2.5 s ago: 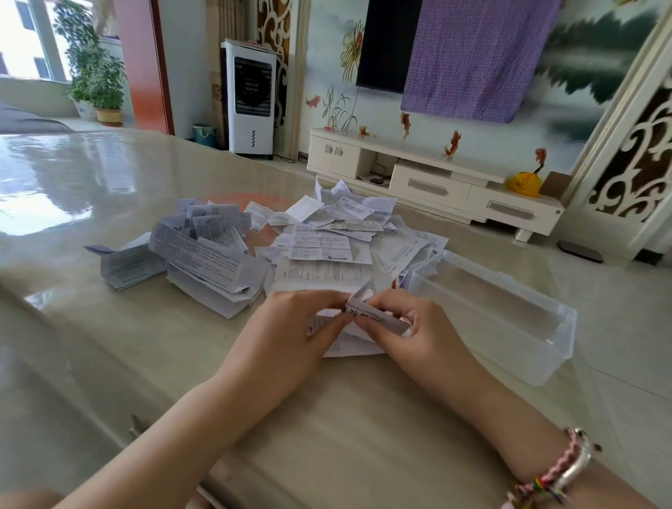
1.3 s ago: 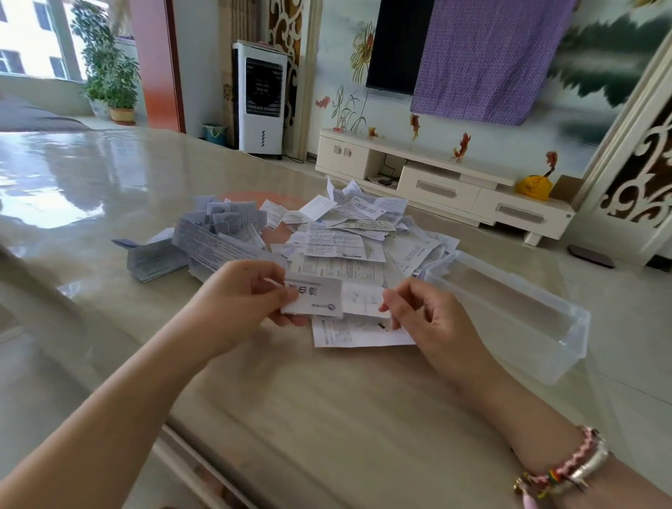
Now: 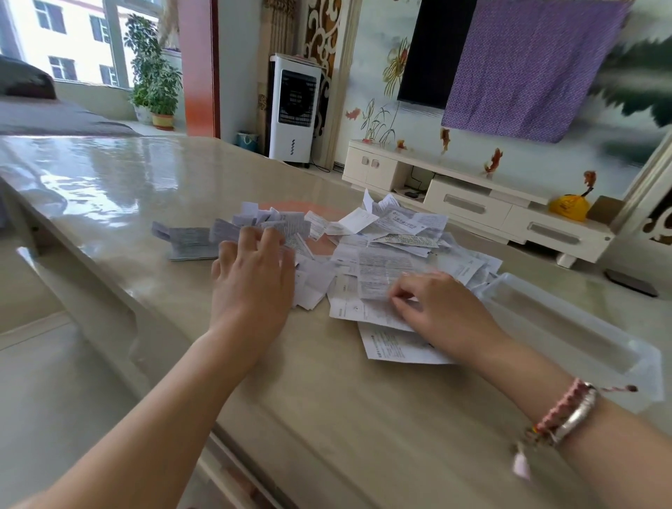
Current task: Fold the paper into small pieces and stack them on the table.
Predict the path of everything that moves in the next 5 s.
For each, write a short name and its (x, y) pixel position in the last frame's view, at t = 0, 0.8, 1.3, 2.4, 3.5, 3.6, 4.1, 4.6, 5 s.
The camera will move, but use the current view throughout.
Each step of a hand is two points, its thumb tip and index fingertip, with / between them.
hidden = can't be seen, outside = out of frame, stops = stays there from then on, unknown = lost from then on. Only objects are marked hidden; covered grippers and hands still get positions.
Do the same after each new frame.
white leaflet with dense print: (385, 275) (411, 324) (410, 325) (409, 338) (405, 342) (410, 343) (407, 336) (400, 342) (404, 329)
left hand: (285, 247)/(278, 240) (412, 349)/(383, 342) (390, 327)/(383, 306) (416, 349)/(397, 334) (379, 333)/(399, 329) (393, 337)/(401, 326) (384, 324)/(381, 304) (387, 341)/(396, 324) (402, 337)/(395, 336)
right hand: (389, 294)/(388, 297) (419, 336)/(430, 345) (420, 323)/(428, 321) (413, 350)/(407, 338) (416, 342)/(403, 333) (411, 351)/(400, 338) (414, 342)/(407, 344) (416, 354)/(399, 342) (404, 327)/(414, 337)

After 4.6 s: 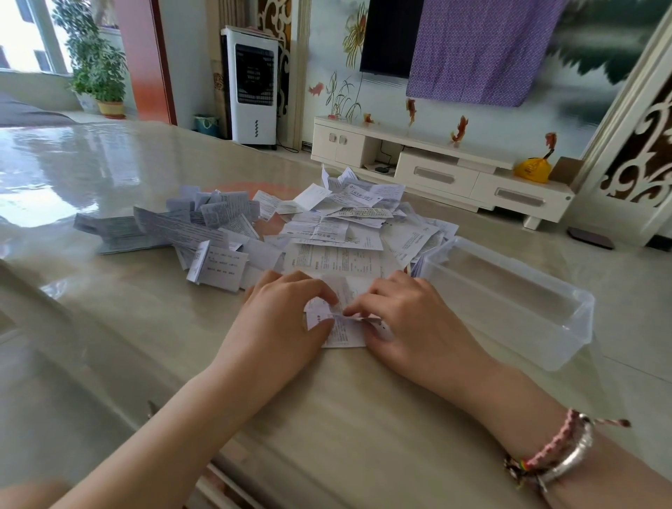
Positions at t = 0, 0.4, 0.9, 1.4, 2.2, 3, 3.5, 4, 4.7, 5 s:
folded white leaflet with bold logo: (217, 267) (217, 267) (217, 267) (217, 267) (185, 260) (135, 249) stops
white leaflet with dense print: (342, 315) (345, 301) (343, 303) (341, 301) (267, 214) (255, 204) stops
white leaflet with blank back: (317, 228) (317, 228) (317, 228) (317, 228) (317, 228) (317, 228) (309, 240) (328, 264) (335, 273) (349, 299)
left hand: (332, 316)/(340, 297) (347, 309)/(339, 309) (336, 305)/(347, 295) (340, 303)/(344, 286) (281, 276)/(280, 274) (255, 250)/(265, 237) (288, 263)/(296, 237) (320, 289)/(321, 275) (313, 290)/(322, 280) (326, 287)/(319, 276)
right hand: (362, 325)/(346, 315) (349, 300)/(359, 308) (339, 300)/(347, 277) (352, 294)/(354, 299) (288, 216)/(290, 223) (314, 196)/(310, 203) (316, 259)/(322, 231) (334, 291)/(335, 276) (350, 292)/(353, 302) (357, 269)/(357, 294)

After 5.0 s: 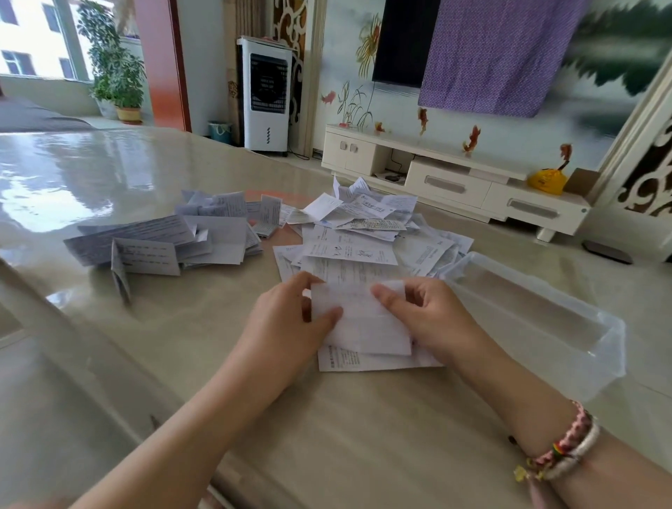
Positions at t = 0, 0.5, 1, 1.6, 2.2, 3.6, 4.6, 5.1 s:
white leaflet with blank back: (360, 317) (364, 331) (363, 329) (353, 323) (345, 312) (350, 313) (352, 300) (364, 316)
left hand: (337, 304)/(330, 292) (344, 295)/(329, 268) (342, 300)/(330, 282) (344, 302)/(340, 288) (324, 287)/(310, 287) (342, 297)/(319, 294) (356, 309)/(340, 286) (346, 309)/(354, 312)
right hand: (370, 287)/(369, 312) (377, 312)/(397, 334) (376, 316)/(382, 291) (345, 340)/(344, 327) (354, 302)/(384, 320) (350, 323)/(349, 311) (357, 310)/(348, 307) (369, 291)/(378, 311)

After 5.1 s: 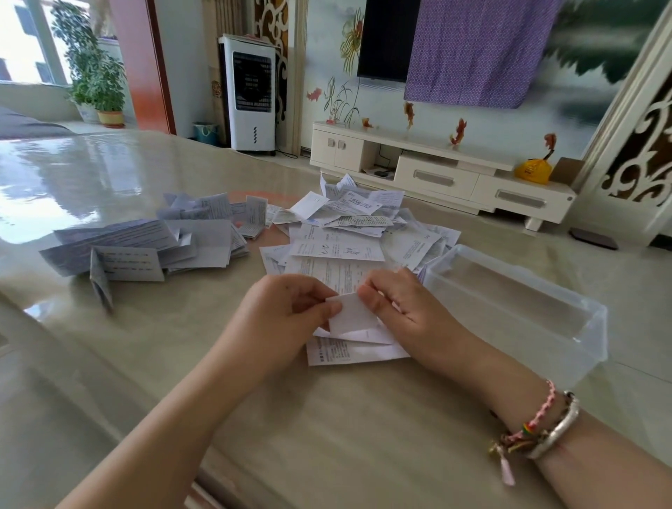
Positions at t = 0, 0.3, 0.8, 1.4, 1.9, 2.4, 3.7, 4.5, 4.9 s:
white leaflet with blank back: (352, 313) (339, 309) (225, 280) (222, 283) stops
white leaflet with blank back: hidden hidden hidden hidden (313, 227) (306, 233) (335, 284) (341, 305) (337, 315)
left hand: (333, 307)/(341, 309) (320, 297)/(326, 302) (210, 278)/(203, 269) (284, 282)/(279, 263) (315, 292)/(307, 281) (280, 278)/(292, 262) (328, 312)/(327, 272) (313, 286)/(307, 300) (312, 283)/(298, 253)
right hand: (355, 288)/(365, 307) (349, 280)/(361, 305) (317, 263)/(321, 261) (336, 280)/(330, 268) (350, 258)/(346, 262) (308, 244)/(318, 216) (333, 332)/(334, 296) (358, 282)/(369, 303) (357, 293)/(386, 311)

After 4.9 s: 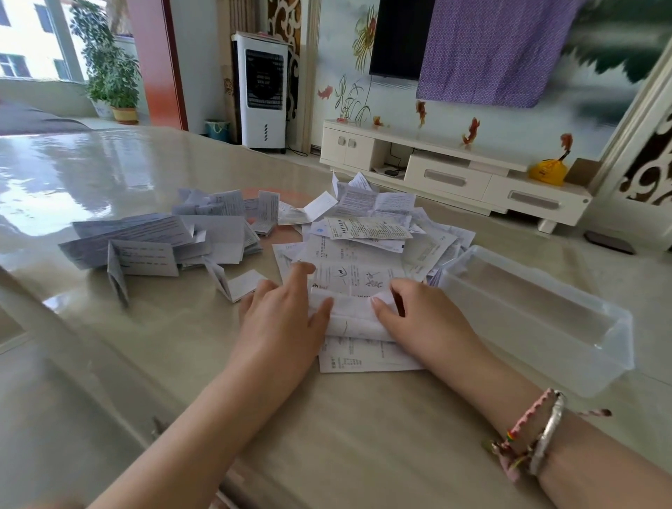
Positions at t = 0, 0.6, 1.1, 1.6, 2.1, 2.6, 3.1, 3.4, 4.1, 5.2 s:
left hand: (326, 282)/(312, 252) (324, 284)/(316, 274) (336, 291)/(329, 290) (324, 305)/(333, 271) (331, 309)/(342, 297) (327, 284)/(310, 313) (321, 289)/(312, 288) (319, 289)/(311, 290) (324, 289)/(317, 280) (361, 306)/(347, 279)
right hand: (371, 293)/(401, 312) (367, 284)/(392, 298) (353, 297)/(378, 266) (354, 340)/(348, 309) (359, 327)/(354, 324) (361, 296)/(379, 321) (356, 294)/(376, 304) (357, 289)/(379, 297) (390, 302)/(398, 283) (349, 303)/(344, 307)

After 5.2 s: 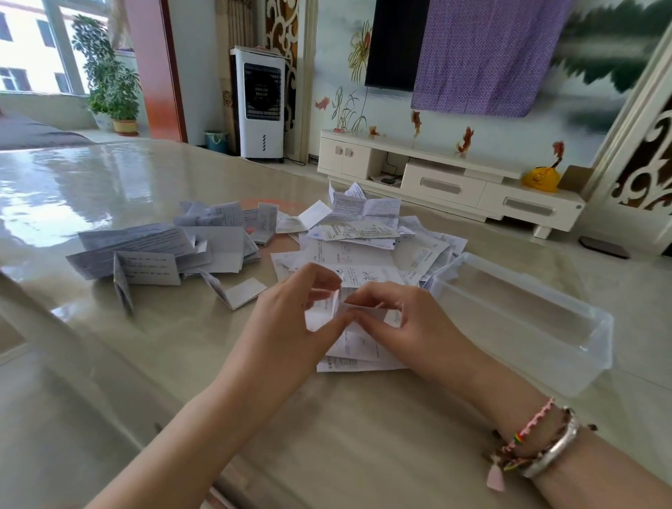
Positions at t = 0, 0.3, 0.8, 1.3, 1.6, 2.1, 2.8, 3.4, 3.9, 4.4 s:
white leaflet with blank back: (346, 310) (351, 311) (343, 317) (312, 277) (277, 247) (274, 237) stops
cream printed paper slip: (357, 231) (357, 231) (357, 231) (357, 231) (357, 231) (357, 231) (357, 231) (336, 251) (342, 290) (344, 315)
left hand: (354, 313)/(341, 286) (334, 302)/(343, 294) (322, 302)/(324, 304) (281, 288)/(279, 301) (264, 293)/(271, 297) (271, 282)/(276, 287) (310, 303)/(309, 281) (315, 286)/(320, 268) (322, 310)/(302, 264) (333, 314)/(323, 314)
right hand: (343, 310)/(338, 313) (346, 304)/(357, 293) (350, 307)/(350, 315) (327, 270)/(323, 269) (292, 243)/(289, 239) (304, 253)/(309, 248) (359, 274)/(350, 269) (321, 269)/(334, 237) (362, 312)/(349, 306) (358, 304)/(366, 327)

